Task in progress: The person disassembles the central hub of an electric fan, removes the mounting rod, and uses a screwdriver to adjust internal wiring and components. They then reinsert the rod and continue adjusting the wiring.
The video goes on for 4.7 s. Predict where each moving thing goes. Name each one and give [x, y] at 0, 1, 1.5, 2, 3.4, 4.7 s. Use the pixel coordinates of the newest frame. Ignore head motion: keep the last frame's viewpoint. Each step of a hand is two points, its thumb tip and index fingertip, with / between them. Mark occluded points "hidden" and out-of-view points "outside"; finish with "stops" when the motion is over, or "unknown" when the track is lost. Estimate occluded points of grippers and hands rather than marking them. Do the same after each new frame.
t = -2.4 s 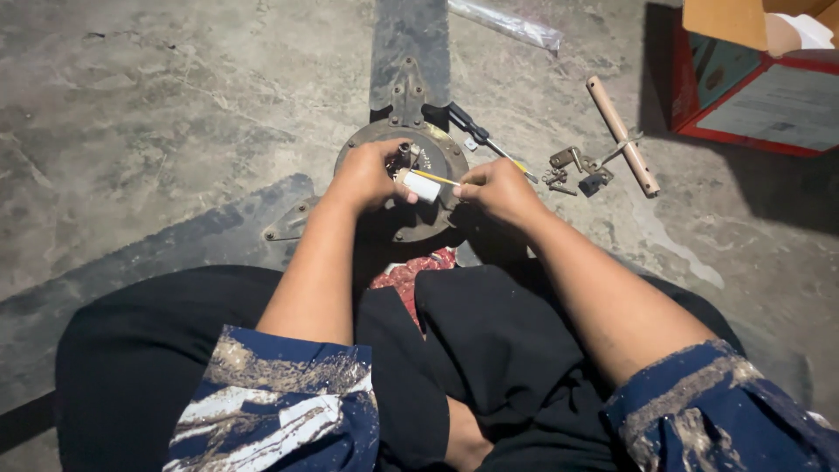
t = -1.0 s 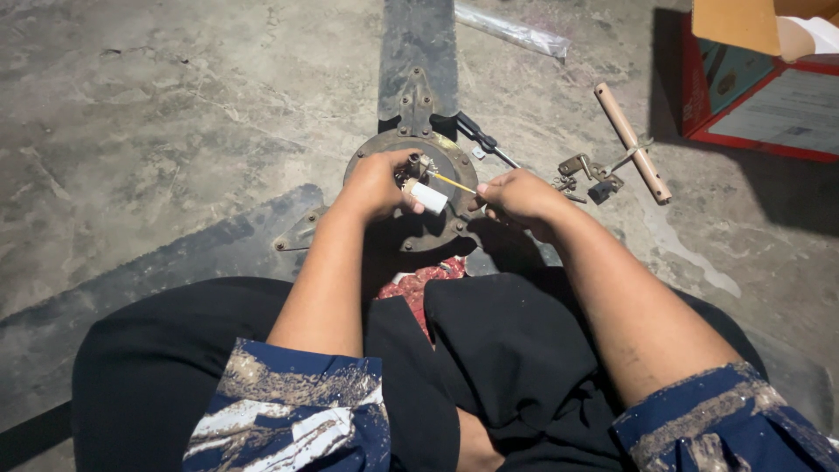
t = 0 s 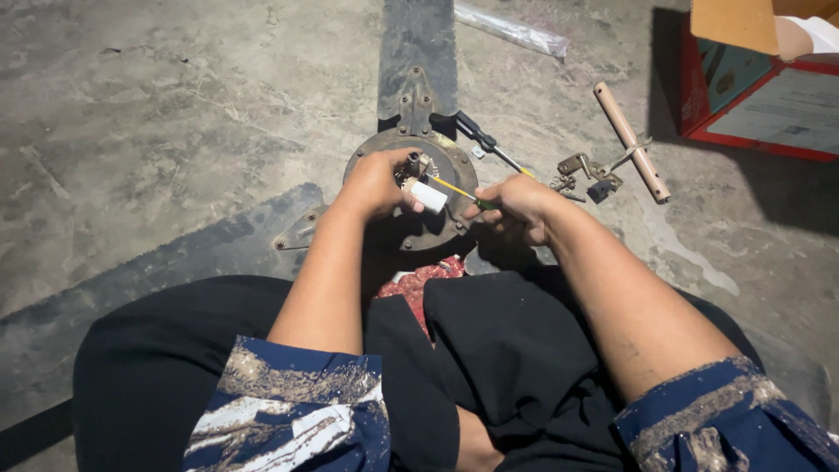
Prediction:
right hand: [479, 190]/[467, 215] [482, 189]/[474, 209] [475, 194]/[476, 190] [469, 189]/[469, 203] [475, 205]/[462, 197] [480, 204]/[483, 186]

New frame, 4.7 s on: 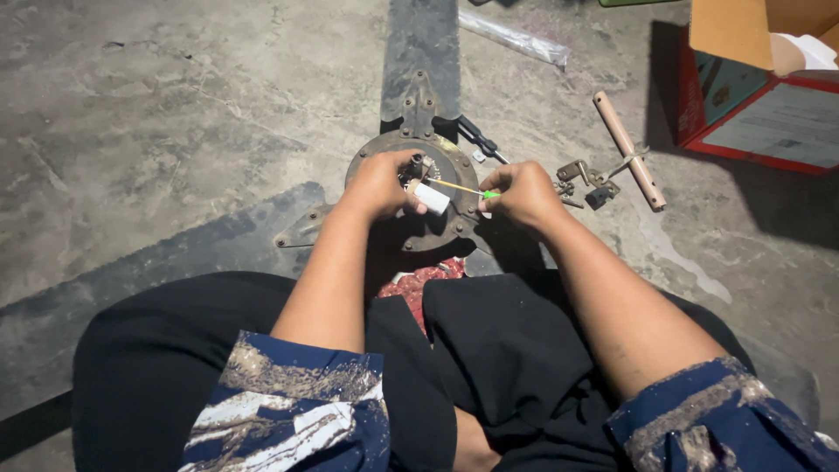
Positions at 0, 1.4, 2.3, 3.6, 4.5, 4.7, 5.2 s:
screwdriver with yellow shaft and green handle: [472, 191] [436, 162] [429, 161] [439, 158] [438, 167] [436, 171] [439, 152]
left hand: [418, 213]/[418, 154] [419, 219]/[416, 157] [421, 220]/[417, 155] [423, 221]/[420, 152] [420, 180]/[393, 176] [426, 185]/[405, 177] [440, 186]/[428, 186]
right hand: [481, 208]/[485, 190] [430, 186]/[430, 181] [430, 184]/[429, 184] [428, 185]/[430, 182] [433, 183]/[427, 186] [432, 178]/[428, 191] [431, 167]/[435, 176]

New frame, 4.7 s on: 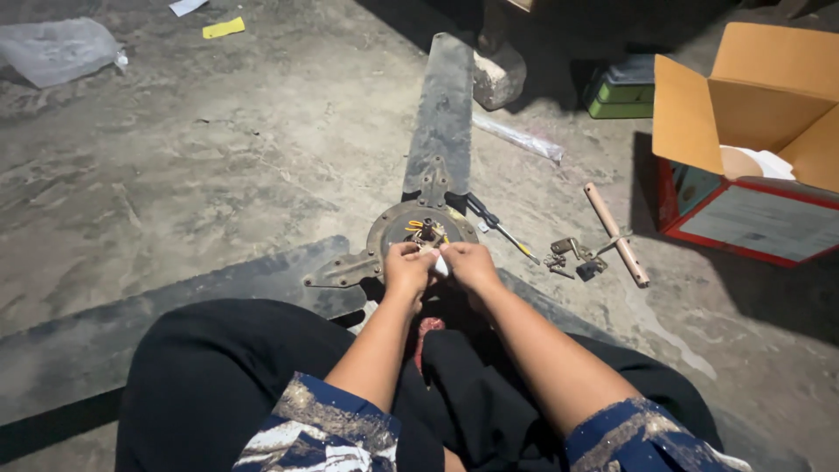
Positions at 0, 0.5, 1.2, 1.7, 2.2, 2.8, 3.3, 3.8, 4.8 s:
screwdriver with yellow shaft and green handle: [444, 240] [447, 224] [443, 223] [444, 226] [442, 225] [448, 224] [445, 231] [497, 240] [598, 234]
white capacitor with metal bracket: [439, 264] [441, 254] [444, 253] [441, 259] [442, 261] [444, 257] [441, 262] [421, 271] [404, 238]
left hand: [436, 252]/[418, 244] [447, 252]/[437, 252] [444, 252]/[433, 250] [417, 244]/[386, 231] [408, 232]/[412, 227] [404, 238]/[403, 232] [449, 256]/[414, 247] [425, 268]/[391, 246] [396, 242]/[402, 222]
right hand: [441, 245]/[437, 257] [440, 236]/[444, 244] [440, 235]/[443, 240] [437, 241]/[444, 246] [437, 244]/[445, 248] [440, 241]/[446, 246] [441, 250]/[442, 250] [499, 254]/[502, 249] [601, 245]/[603, 235]

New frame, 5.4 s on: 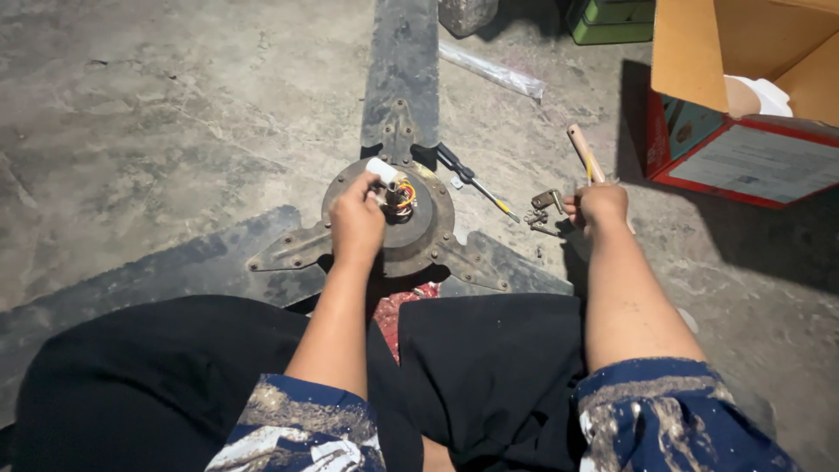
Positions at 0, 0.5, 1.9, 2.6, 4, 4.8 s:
screwdriver with yellow shaft and green handle: [590, 177] [488, 185] [447, 217] [442, 217] [446, 206] [417, 168]
white capacitor with metal bracket: [383, 172] [384, 165] [363, 182] [371, 188] [363, 204] [362, 182]
left hand: [372, 195]/[376, 176] [382, 205]/[384, 181] [385, 215]/[382, 194] [374, 205]/[369, 169] [371, 210]/[361, 187] [371, 186]/[363, 168]
right hand: [579, 189]/[575, 190] [489, 199]/[488, 199] [458, 222]/[452, 223] [455, 223]/[443, 227] [458, 211]/[450, 218] [423, 179]/[412, 180]

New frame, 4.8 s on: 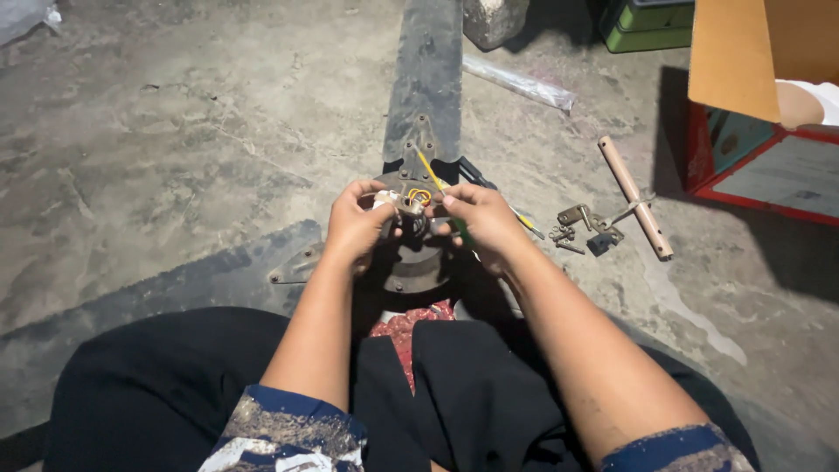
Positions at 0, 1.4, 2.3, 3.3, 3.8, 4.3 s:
screwdriver with yellow shaft and green handle: [440, 187] [446, 179] [443, 189] [446, 186] [456, 196] [452, 190]
white capacitor with metal bracket: [385, 202] [386, 172] [388, 165] stops
left hand: [394, 205]/[386, 188] [390, 160]/[398, 164] [406, 171]/[396, 160] [411, 171]/[396, 157] [418, 175]/[391, 153] [418, 175]/[391, 154]
right hand: [446, 198]/[435, 199] [450, 184]/[434, 181] [459, 208]/[448, 188] [463, 207]/[452, 185] [465, 204]/[463, 209] [469, 202]/[465, 203]

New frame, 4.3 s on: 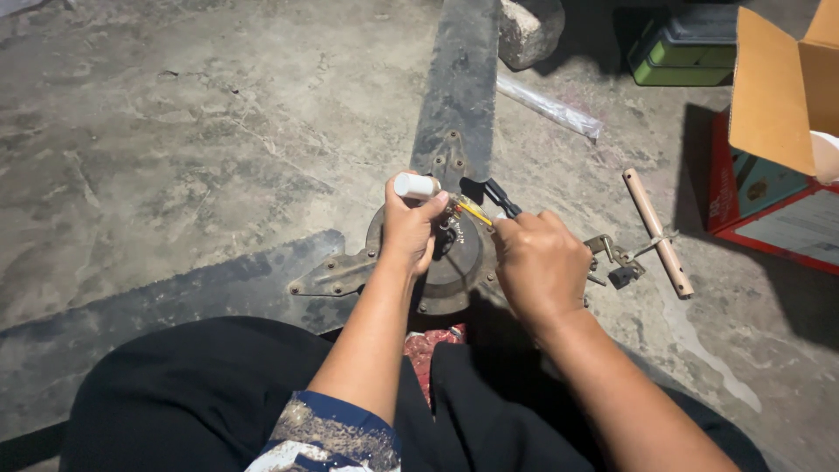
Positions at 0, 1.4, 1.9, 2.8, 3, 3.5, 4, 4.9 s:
left hand: [444, 198]/[418, 174] [444, 197]/[422, 175] [450, 196]/[425, 172] [454, 193]/[437, 177] [456, 192]/[438, 179] [451, 188]/[435, 178] [458, 191]/[438, 178] [446, 185]/[431, 177]
right hand: [503, 235]/[499, 235] [497, 224]/[500, 226] [499, 238]/[490, 246] [499, 253]/[503, 258] [501, 248]/[499, 240] [499, 238]/[493, 232] [509, 232]/[511, 257] [500, 240]/[500, 218]

